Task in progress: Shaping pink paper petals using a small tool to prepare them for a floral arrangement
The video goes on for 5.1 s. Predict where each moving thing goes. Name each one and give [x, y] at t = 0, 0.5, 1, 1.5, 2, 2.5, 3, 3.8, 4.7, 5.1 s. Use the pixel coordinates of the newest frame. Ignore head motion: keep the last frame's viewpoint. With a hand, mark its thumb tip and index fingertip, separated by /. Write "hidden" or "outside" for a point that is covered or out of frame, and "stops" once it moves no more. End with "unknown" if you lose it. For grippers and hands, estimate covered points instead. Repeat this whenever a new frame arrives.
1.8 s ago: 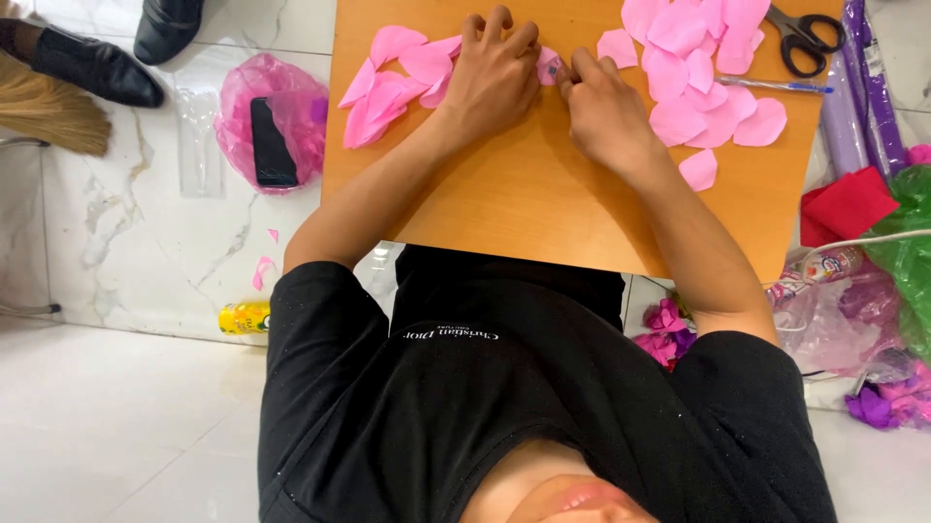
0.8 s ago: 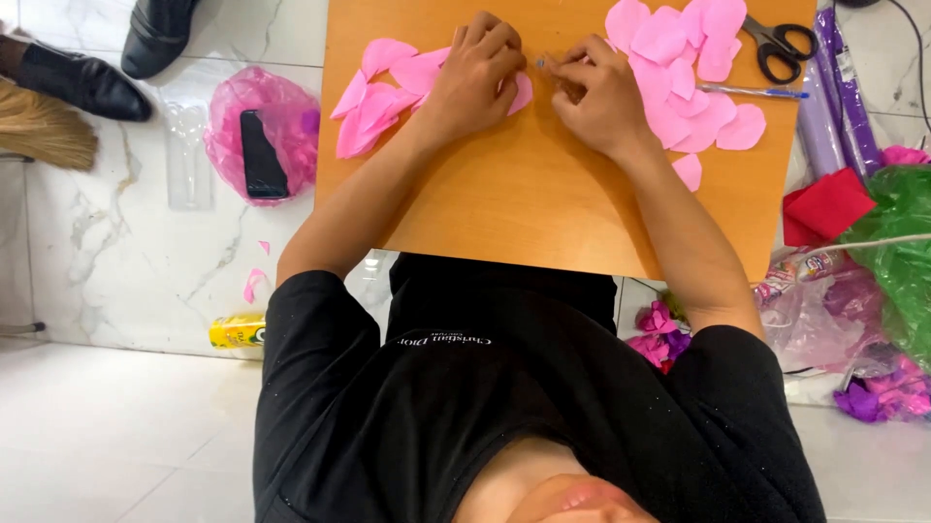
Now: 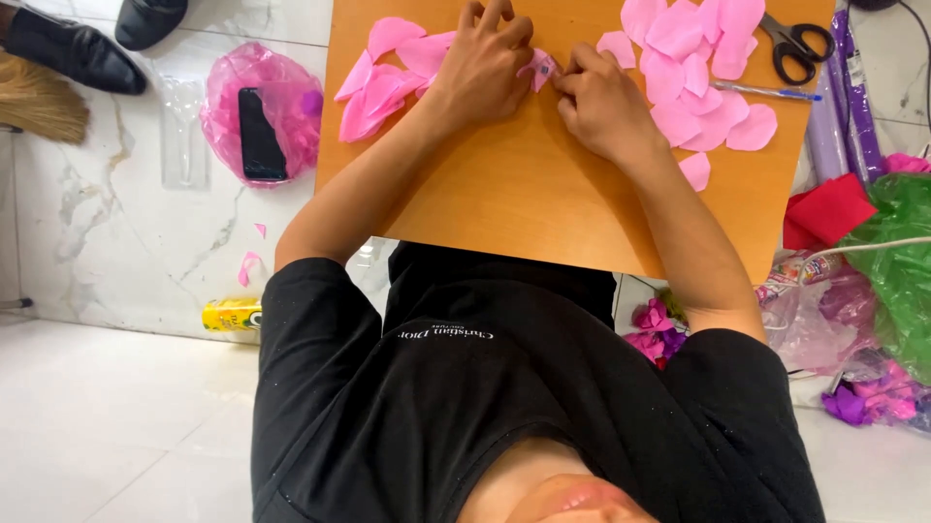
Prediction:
small clear ruler: [553, 73] [568, 85] [556, 63] [545, 66] [559, 77] [575, 57] [592, 104] [561, 102] [593, 116] [593, 116]
pink paper petal: [540, 68] [543, 76] [545, 66] [541, 61] [540, 62] [536, 63] [536, 67] [546, 64] [603, 30] [634, 28]
left hand: [527, 73]/[516, 65] [533, 71]/[520, 64] [534, 65]/[522, 63] [538, 70]/[518, 58] [540, 76]/[518, 59] [538, 72]/[517, 62] [519, 61]/[512, 64] [525, 64]/[517, 61] [457, 38]/[480, 1] [487, 24]/outside
right hand: [563, 91]/[555, 89] [581, 99]/[577, 109] [573, 81]/[563, 86] [561, 83]/[552, 85] [577, 92]/[564, 93] [604, 66]/[579, 49] [574, 85]/[546, 86] [549, 102]/[565, 107] [605, 22]/[611, 20] [609, 37]/[613, 25]

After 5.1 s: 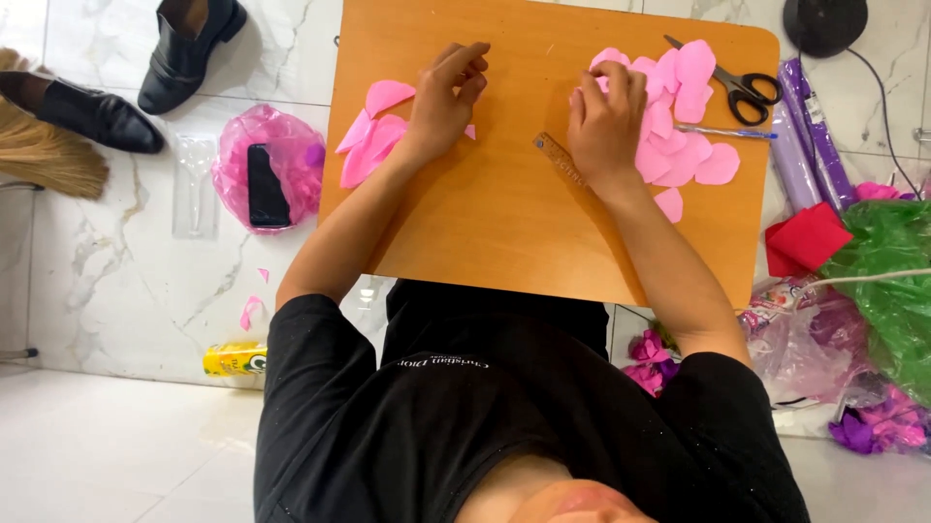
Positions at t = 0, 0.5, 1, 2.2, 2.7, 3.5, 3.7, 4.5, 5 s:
small clear ruler: [561, 160] [561, 160] [561, 160] [551, 146] [551, 126] [564, 134] [565, 140] [571, 143] [540, 120]
pink paper petal: hidden [463, 86] [513, 128] [523, 122] [529, 119] [523, 108] stops
left hand: [472, 83]/[489, 49] [463, 54]/[455, 28] [516, 100]/[514, 80] [516, 129]/[515, 134] [519, 129]/[529, 123] [513, 119]/[520, 106] [508, 121]/[520, 101] [508, 119]/[509, 99] [512, 118]/[512, 95]
right hand: [579, 90]/[582, 80] [522, 119]/[527, 104] [518, 133]/[521, 105] [548, 148]/[558, 144] [544, 122]/[555, 116] [552, 137]/[519, 98] [541, 121]/[523, 99] [558, 130]/[535, 114] [567, 136]/[558, 141]

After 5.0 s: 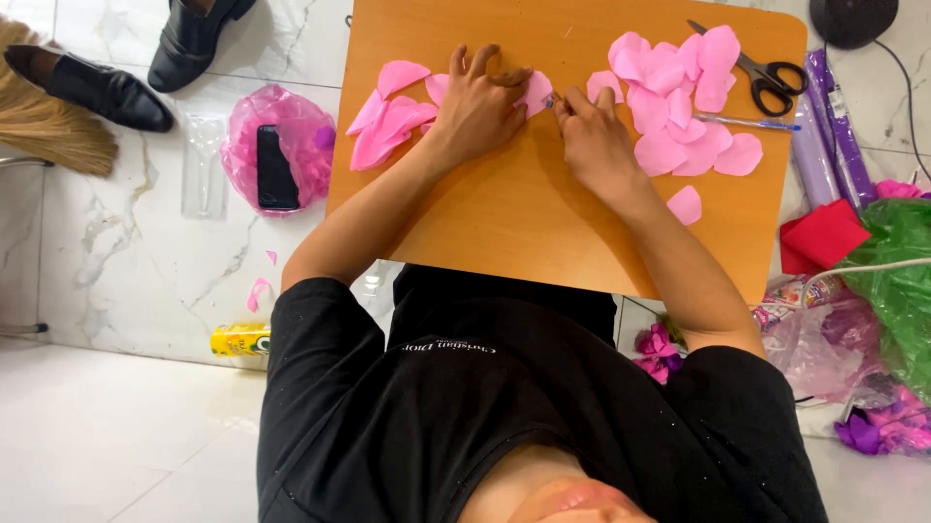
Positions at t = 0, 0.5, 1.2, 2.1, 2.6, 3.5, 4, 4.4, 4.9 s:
small clear ruler: [556, 106] [547, 96] [547, 109] [563, 91] [546, 109] [567, 93] [543, 90] [537, 98] [536, 102]
pink paper petal: [535, 93] [533, 97] [535, 98] [535, 104] [535, 108] [532, 108] [525, 112] stops
left hand: [525, 105]/[526, 81] [541, 116]/[525, 88] [537, 115]/[522, 85] [528, 105]/[507, 95] [521, 102]/[515, 103] [527, 102]/[507, 105] [516, 90]/[503, 94] [521, 90]/[506, 94] [520, 112]/[504, 101]
right hand: [580, 126]/[571, 130] [556, 107]/[545, 101] [554, 131]/[546, 135] [561, 98]/[553, 98] [561, 121]/[546, 122] [580, 106]/[561, 92] [552, 102]/[539, 100] [549, 112]/[532, 101] [546, 114]/[535, 110]

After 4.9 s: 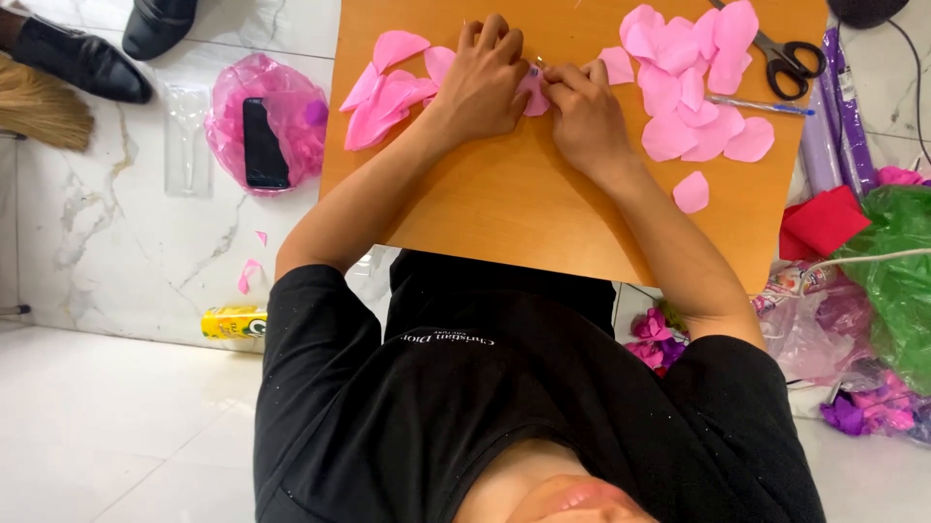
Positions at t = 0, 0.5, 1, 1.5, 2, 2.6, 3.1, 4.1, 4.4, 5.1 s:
small clear ruler: [544, 78] [555, 90] [565, 98] [548, 78] [548, 79] [567, 91] [547, 78] [567, 97] [593, 61] [547, 76]
left hand: [527, 89]/[510, 76] [522, 93]/[513, 68] [521, 91]/[515, 67] [529, 67]/[516, 69] [528, 84]/[513, 73] [523, 86]/[518, 72] [559, 98]/[514, 71] [540, 97]/[525, 64] [550, 92]/[510, 59] [515, 81]/[512, 75]
right hand: [554, 91]/[542, 87] [582, 109]/[552, 103] [582, 112]/[561, 115] [560, 90]/[543, 78] [583, 97]/[547, 89] [586, 104]/[563, 101] [560, 94]/[541, 84] [584, 116]/[564, 117] [600, 79]/[581, 59] [558, 103]/[543, 94]

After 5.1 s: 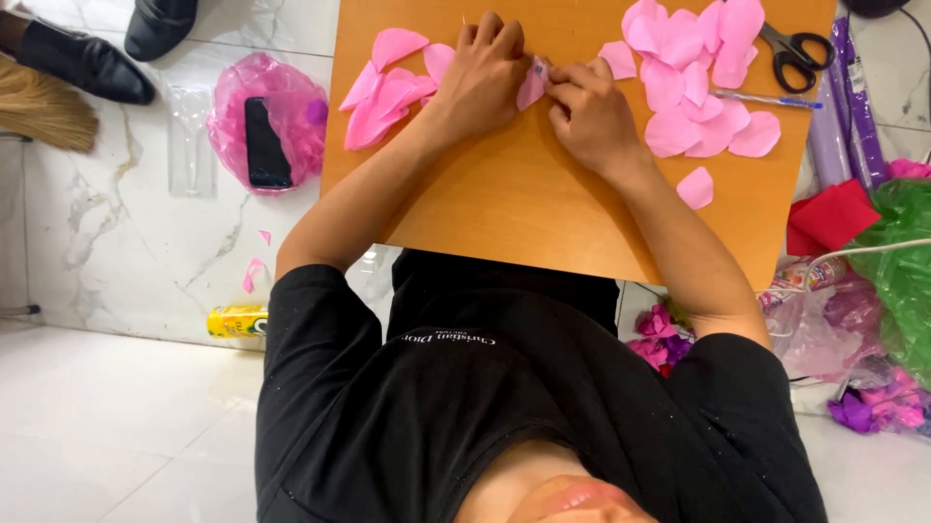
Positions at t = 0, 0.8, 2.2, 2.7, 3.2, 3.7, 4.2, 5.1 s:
small clear ruler: [547, 74] [630, 98] [645, 103] stops
pink paper petal: [531, 84] [528, 86] [541, 92] [627, 62] hidden hidden hidden hidden
pink paper petal: hidden hidden hidden hidden hidden [476, 80] [542, 90] [547, 76]
left hand: [516, 78]/[513, 72] [509, 51]/[536, 28] [535, 75]/[531, 58] [504, 28]/[506, 18] [458, 80]/[494, 68] [462, 54]/[503, 34] [534, 65]/[539, 54] [547, 67]/[545, 43]
right hand: [560, 100]/[545, 91] [600, 87]/[578, 60] [552, 81]/[554, 88] [649, 39]/[638, 43] [582, 69]/[587, 61] [576, 86]/[564, 77] [553, 86]/[549, 88] [556, 68]/[557, 62]

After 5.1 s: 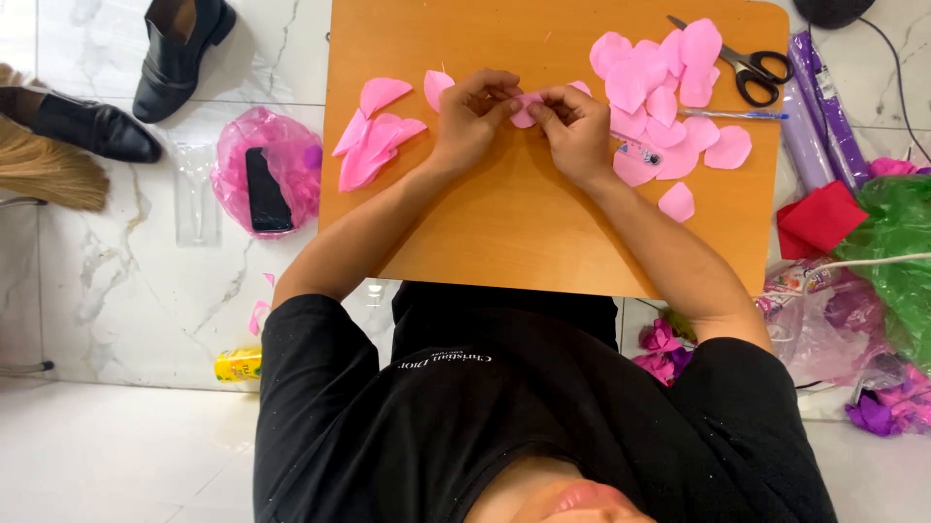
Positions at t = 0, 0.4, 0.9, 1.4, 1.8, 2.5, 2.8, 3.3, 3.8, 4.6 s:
small clear ruler: [618, 141] [618, 141] [618, 141] [618, 141] [618, 141] [618, 141] [618, 141] [618, 141] [618, 141] [578, 103]
pink paper petal: [525, 109] [529, 111] [522, 142] [522, 132] [522, 132] [522, 132] [522, 132] [522, 132] [517, 139] [535, 94]
left hand: [520, 103]/[516, 83] [520, 106]/[528, 106] [499, 150]/[512, 150] [418, 334]/[429, 343] [400, 302]/[403, 267] [397, 295]/[404, 277] [420, 333]/[411, 312] [413, 320]/[415, 299] [536, 192]/[537, 157] [530, 106]/[532, 105]
right hand: [528, 104]/[529, 99] [537, 109]/[531, 113] [560, 172]/[532, 157] [629, 361]/[629, 362] [614, 307]/[609, 290] [602, 313]/[623, 291] [606, 310]/[617, 295] [626, 328]/[624, 313] [617, 176]/[618, 171] [579, 99]/[570, 72]

